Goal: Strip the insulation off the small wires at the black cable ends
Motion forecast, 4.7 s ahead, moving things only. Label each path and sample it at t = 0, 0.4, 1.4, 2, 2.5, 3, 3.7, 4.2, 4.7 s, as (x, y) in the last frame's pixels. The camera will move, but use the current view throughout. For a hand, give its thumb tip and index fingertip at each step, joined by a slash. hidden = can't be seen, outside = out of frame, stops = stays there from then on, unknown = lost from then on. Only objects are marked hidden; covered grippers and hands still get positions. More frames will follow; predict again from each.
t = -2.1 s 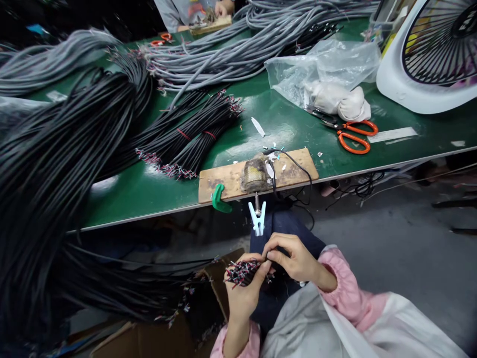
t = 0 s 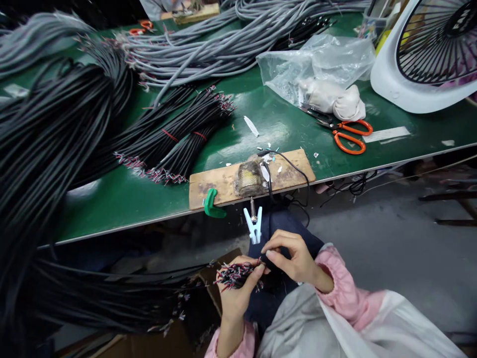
bundle of black cables with colored wire ends: (237, 274) (238, 274) (238, 276) (238, 276) (238, 278) (242, 281) (244, 282) (238, 280) (238, 285)
right hand: (266, 253)/(260, 256) (270, 260)/(261, 259) (268, 263)/(258, 258) (270, 261)/(258, 260) (269, 264)/(258, 261) (268, 265)/(264, 271) (268, 263)/(267, 270) (271, 259)/(265, 262) (271, 275)/(259, 271)

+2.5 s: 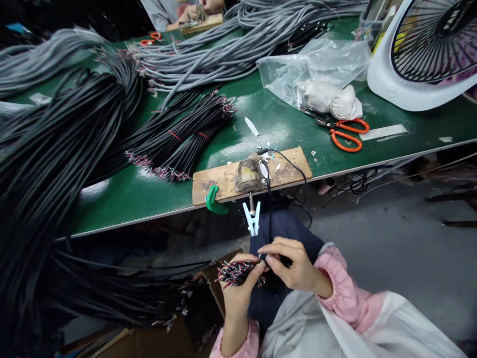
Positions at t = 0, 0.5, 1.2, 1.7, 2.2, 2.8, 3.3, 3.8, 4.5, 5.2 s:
bundle of black cables with colored wire ends: (238, 271) (242, 274) (244, 275) (238, 273) (238, 277) (237, 282) (238, 280) (232, 268) (229, 263) (238, 274)
left hand: (260, 262)/(255, 261) (266, 265)/(261, 267) (267, 264)/(261, 268) (260, 261)/(253, 265) (259, 265)/(255, 268) (260, 269)/(258, 272) (263, 268)/(258, 271) (257, 262)/(247, 256) (253, 257)/(246, 255) (262, 264)/(261, 265)
right hand: (267, 257)/(257, 255) (267, 258)/(262, 265) (266, 256)/(265, 263) (269, 253)/(264, 256) (269, 269)/(258, 264) (266, 268)/(259, 266) (265, 266)/(257, 265) (258, 255)/(257, 260) (253, 252)/(249, 256) (253, 258)/(252, 263)

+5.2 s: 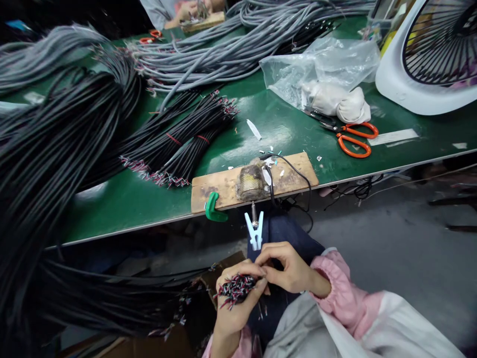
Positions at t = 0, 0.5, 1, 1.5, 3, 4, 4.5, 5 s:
bundle of black cables with colored wire ends: (238, 288) (239, 291) (238, 288) (237, 289) (230, 280) (235, 289) (236, 289) (242, 288)
left hand: (264, 276)/(263, 278) (267, 280)/(264, 284) (265, 278)/(262, 280) (264, 281)/(258, 281) (262, 264)/(257, 272) (264, 270)/(257, 279) (266, 271)/(259, 282) (270, 277)/(263, 285)
right hand: (255, 272)/(254, 275) (264, 272)/(255, 273) (262, 269)/(260, 273) (262, 278)/(258, 275) (259, 233)/(262, 244) (274, 257)/(265, 261) (271, 258)/(262, 263) (270, 270)/(268, 271)

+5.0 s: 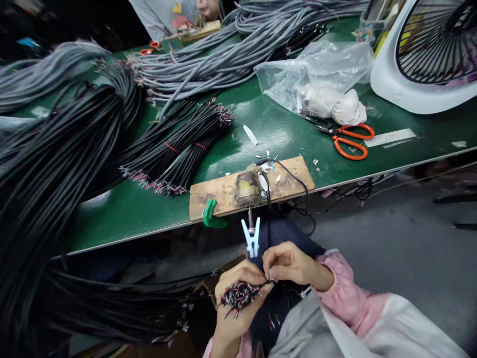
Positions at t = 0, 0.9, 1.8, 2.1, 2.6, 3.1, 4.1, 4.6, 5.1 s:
bundle of black cables with colored wire ends: (241, 295) (230, 290) (215, 291) (213, 298) (224, 310) (223, 308) (208, 307) (218, 282) (219, 280)
left hand: (269, 283)/(262, 292) (259, 281)/(256, 287) (254, 262)/(245, 274) (252, 267)/(245, 282) (255, 280)/(251, 293) (255, 278)/(251, 290) (254, 277)/(244, 288) (256, 261)/(250, 269) (255, 261)/(249, 268)
right hand: (268, 277)/(267, 277) (262, 278)/(255, 278) (254, 224)/(239, 244) (256, 236)/(250, 258) (271, 285)/(254, 276) (269, 306)/(252, 305) (261, 228)/(245, 246) (253, 218)/(246, 241) (264, 215)/(249, 246)

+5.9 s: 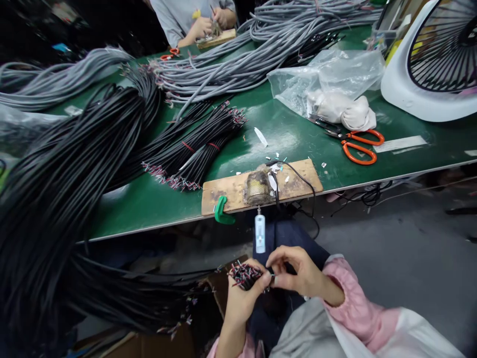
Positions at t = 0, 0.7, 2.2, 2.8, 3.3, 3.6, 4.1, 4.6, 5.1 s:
bundle of black cables with colored wire ends: (247, 275) (245, 278) (246, 290) (248, 290) (247, 291) (250, 296) (251, 292) (254, 293) (255, 298)
left hand: (268, 273)/(264, 279) (263, 270)/(257, 267) (270, 285)/(263, 284) (270, 288)/(265, 290) (270, 284)/(264, 285) (273, 288)/(268, 290) (275, 287)/(269, 288) (277, 287)/(270, 288) (278, 288)/(271, 292)
right hand: (269, 281)/(264, 270) (275, 261)/(271, 260) (266, 267)/(263, 249) (266, 261)/(268, 265) (270, 276)/(277, 282) (277, 285)/(269, 282) (273, 287)/(266, 279) (272, 289)/(268, 286) (273, 292)/(266, 289)

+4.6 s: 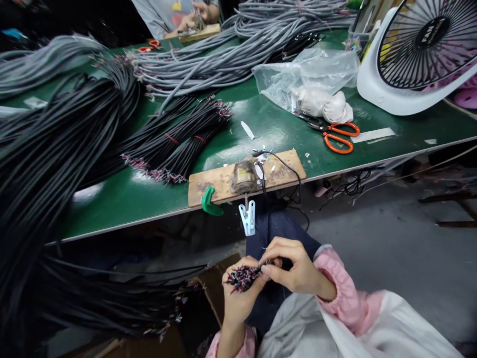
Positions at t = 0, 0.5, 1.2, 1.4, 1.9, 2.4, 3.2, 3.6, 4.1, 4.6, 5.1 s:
bundle of black cables with colored wire ends: (244, 276) (245, 280) (245, 279) (245, 280) (247, 283) (253, 280) (249, 282) (243, 287) (247, 291) (244, 294) (247, 284)
left hand: (267, 270)/(260, 272) (268, 271)/(261, 275) (265, 270)/(260, 271) (266, 270)/(261, 273) (270, 274)/(262, 280) (277, 274)/(270, 274) (269, 274)/(268, 273) (265, 277)/(260, 277) (269, 283)/(261, 278) (265, 282)/(256, 283) (267, 272)/(262, 274)
right hand: (260, 269)/(257, 268) (261, 271)/(255, 271) (265, 262)/(258, 270) (264, 264)/(260, 271) (266, 263)/(269, 273) (265, 265)/(264, 271) (272, 262)/(270, 270) (271, 265)/(266, 272) (260, 292)/(256, 285) (258, 288)/(258, 287) (262, 279)/(258, 277)

